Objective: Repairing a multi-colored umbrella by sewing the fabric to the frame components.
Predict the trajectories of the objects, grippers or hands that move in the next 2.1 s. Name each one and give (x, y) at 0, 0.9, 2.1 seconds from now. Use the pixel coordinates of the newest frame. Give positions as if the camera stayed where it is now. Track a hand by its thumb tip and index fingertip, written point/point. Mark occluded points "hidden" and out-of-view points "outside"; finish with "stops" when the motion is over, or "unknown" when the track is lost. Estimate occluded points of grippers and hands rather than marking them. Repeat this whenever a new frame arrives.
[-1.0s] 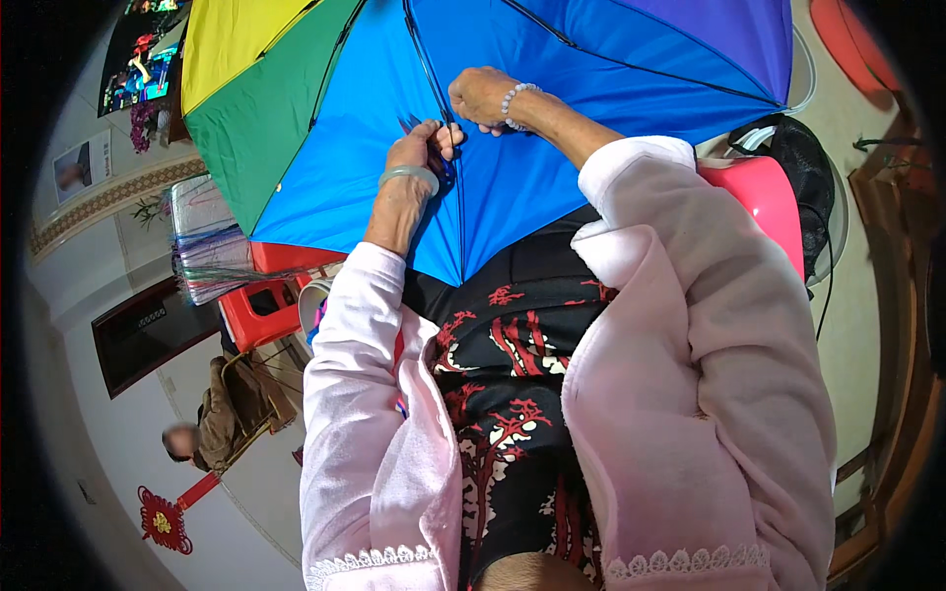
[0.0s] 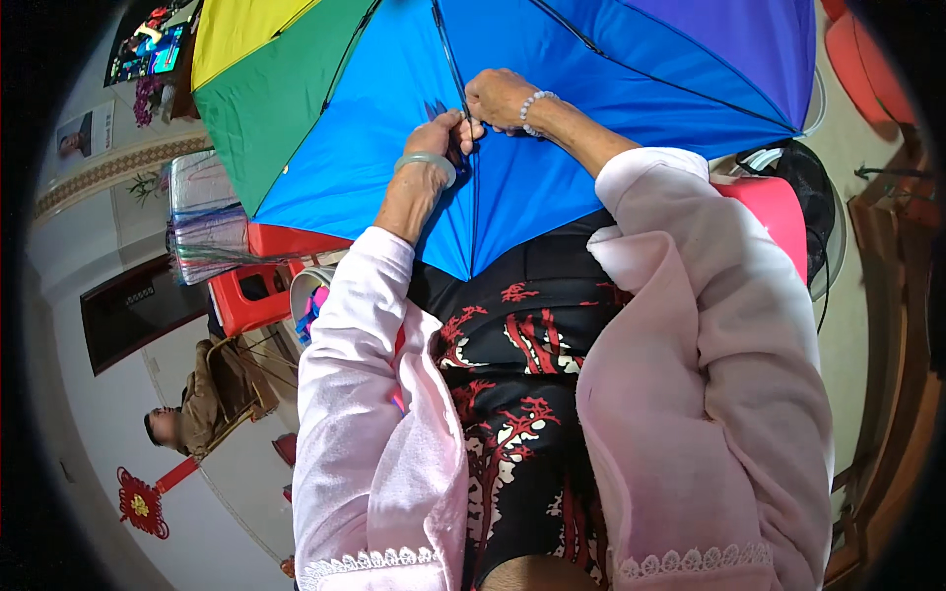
multi-colored umbrella: (495, 96) (491, 94) (485, 74)
sewing needle with thread: (469, 112) (474, 108) (488, 87)
right hand: (474, 105)/(481, 115) (482, 100)/(487, 107) (485, 82)/(492, 83)

